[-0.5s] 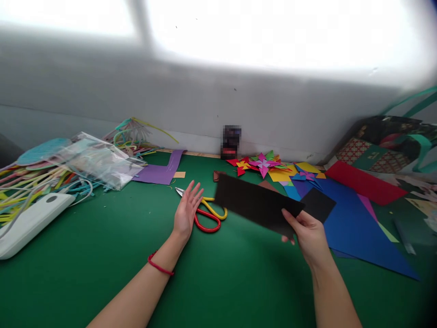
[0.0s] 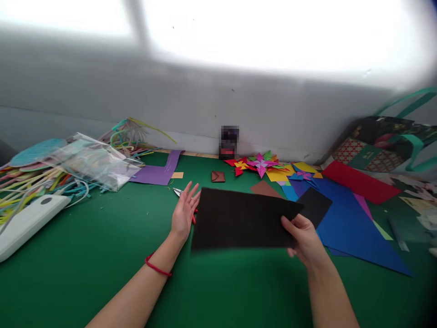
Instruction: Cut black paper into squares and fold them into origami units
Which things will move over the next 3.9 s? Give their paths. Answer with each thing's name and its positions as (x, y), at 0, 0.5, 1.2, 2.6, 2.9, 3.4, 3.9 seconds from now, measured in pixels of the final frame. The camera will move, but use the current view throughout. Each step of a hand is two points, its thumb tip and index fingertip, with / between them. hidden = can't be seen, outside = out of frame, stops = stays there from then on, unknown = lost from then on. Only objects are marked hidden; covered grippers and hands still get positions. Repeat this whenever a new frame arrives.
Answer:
large black paper sheet: (244, 220) (248, 206) (233, 204) (243, 226) (245, 226) (239, 231) (238, 233)
left hand: (183, 192)/(193, 181) (183, 192)/(193, 182) (210, 204)/(201, 186) (229, 225)/(236, 219) (230, 226)/(235, 224) (225, 220)/(227, 223) (223, 217)/(224, 223)
right hand: (278, 215)/(273, 210) (278, 211)/(273, 205) (256, 212)/(253, 208) (248, 212)/(269, 190) (253, 209)/(266, 192) (246, 213)/(249, 201) (243, 216)/(246, 208)

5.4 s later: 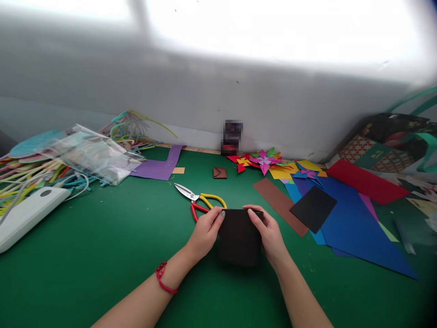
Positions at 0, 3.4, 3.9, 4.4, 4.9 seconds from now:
large black paper sheet: (240, 237) (246, 262) (245, 245) (356, 291) (247, 244)
left hand: (225, 214)/(228, 219) (198, 191)/(207, 195) (197, 191)/(207, 196) (200, 192)/(209, 197) (216, 202)/(216, 197)
right hand: (252, 211)/(246, 210) (267, 234)/(266, 244) (263, 232)/(260, 237) (263, 249)/(268, 252) (259, 212)/(251, 210)

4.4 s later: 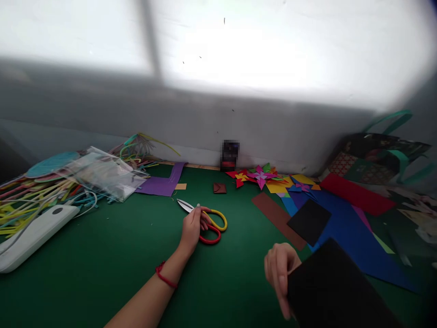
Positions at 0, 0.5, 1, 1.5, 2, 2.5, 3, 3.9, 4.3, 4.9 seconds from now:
large black paper sheet: (338, 292) (246, 257) (248, 228) (240, 230) (240, 236) (238, 239) (236, 240) stops
left hand: (202, 207)/(210, 211) (216, 216)/(216, 212) (222, 222)/(218, 219) (225, 222)/(229, 220) (230, 229)/(228, 234) (225, 222)/(226, 221) (223, 222)/(226, 223) (222, 222)/(225, 225) stops
right hand: (259, 258)/(265, 262) (256, 225)/(249, 223) (260, 221)/(252, 205) (249, 222)/(251, 205) (251, 219)/(249, 215) (247, 222)/(245, 218) (246, 222)/(243, 218) (242, 226)/(241, 225) stops

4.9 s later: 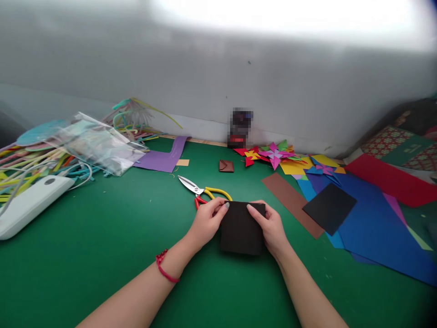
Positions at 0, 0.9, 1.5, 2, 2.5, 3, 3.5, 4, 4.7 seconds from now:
large black paper sheet: (242, 228) (242, 229) (241, 230) (239, 230) (239, 229) (240, 230) (233, 238) (236, 250) (236, 252)
left hand: (229, 206)/(230, 210) (229, 206)/(231, 210) (229, 207)/(232, 209) (227, 205)/(229, 207) (226, 205)/(229, 205) (227, 204)/(229, 205) (224, 209)/(227, 209) (223, 223)/(224, 219) (224, 226)/(223, 220)
right hand: (251, 209)/(250, 208) (253, 208)/(251, 209) (255, 206)/(251, 209) (257, 204)/(252, 210) (260, 204)/(249, 205) (261, 204)/(253, 215) (257, 220)/(253, 229) (256, 232)/(251, 236) (262, 239)/(262, 247)

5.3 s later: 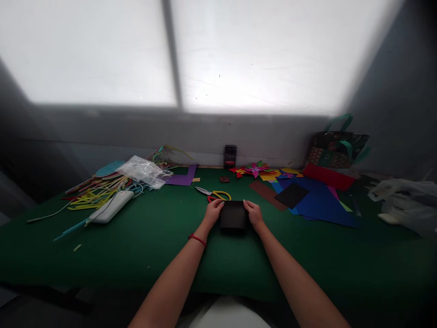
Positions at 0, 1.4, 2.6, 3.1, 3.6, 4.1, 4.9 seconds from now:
left hand: (225, 202)/(225, 201) (225, 203)/(226, 202) (224, 201)/(227, 202) (228, 203)/(229, 205) (226, 202)/(229, 202) (230, 205)/(231, 207) (230, 206)/(231, 207)

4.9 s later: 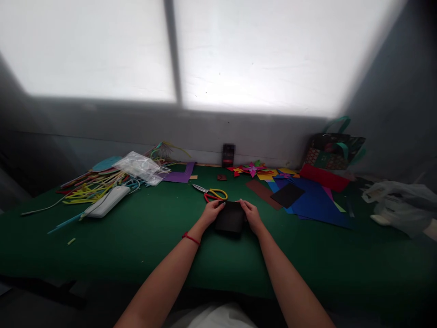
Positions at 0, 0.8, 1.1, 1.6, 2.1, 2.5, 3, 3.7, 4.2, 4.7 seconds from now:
large black paper sheet: (230, 218) (230, 217) (229, 217) (228, 212) (227, 210) (228, 211) (227, 210) (227, 210) (226, 212) (230, 205)
left hand: (226, 204)/(227, 205) (226, 203)/(227, 204) (226, 204)/(227, 205) (222, 200)/(223, 201) (221, 199)/(222, 199) (221, 199)/(222, 199) (220, 198)/(221, 198) (218, 196)/(221, 199) (216, 195)/(222, 197) (224, 201)/(227, 205)
right hand: (241, 202)/(235, 204) (243, 200)/(236, 202) (242, 201)/(241, 210) (237, 204)/(243, 214) (236, 206)/(237, 214) (236, 206)/(237, 215) (237, 204)/(235, 214) (237, 204)/(234, 211) (236, 206)/(234, 214) (239, 202)/(236, 209)

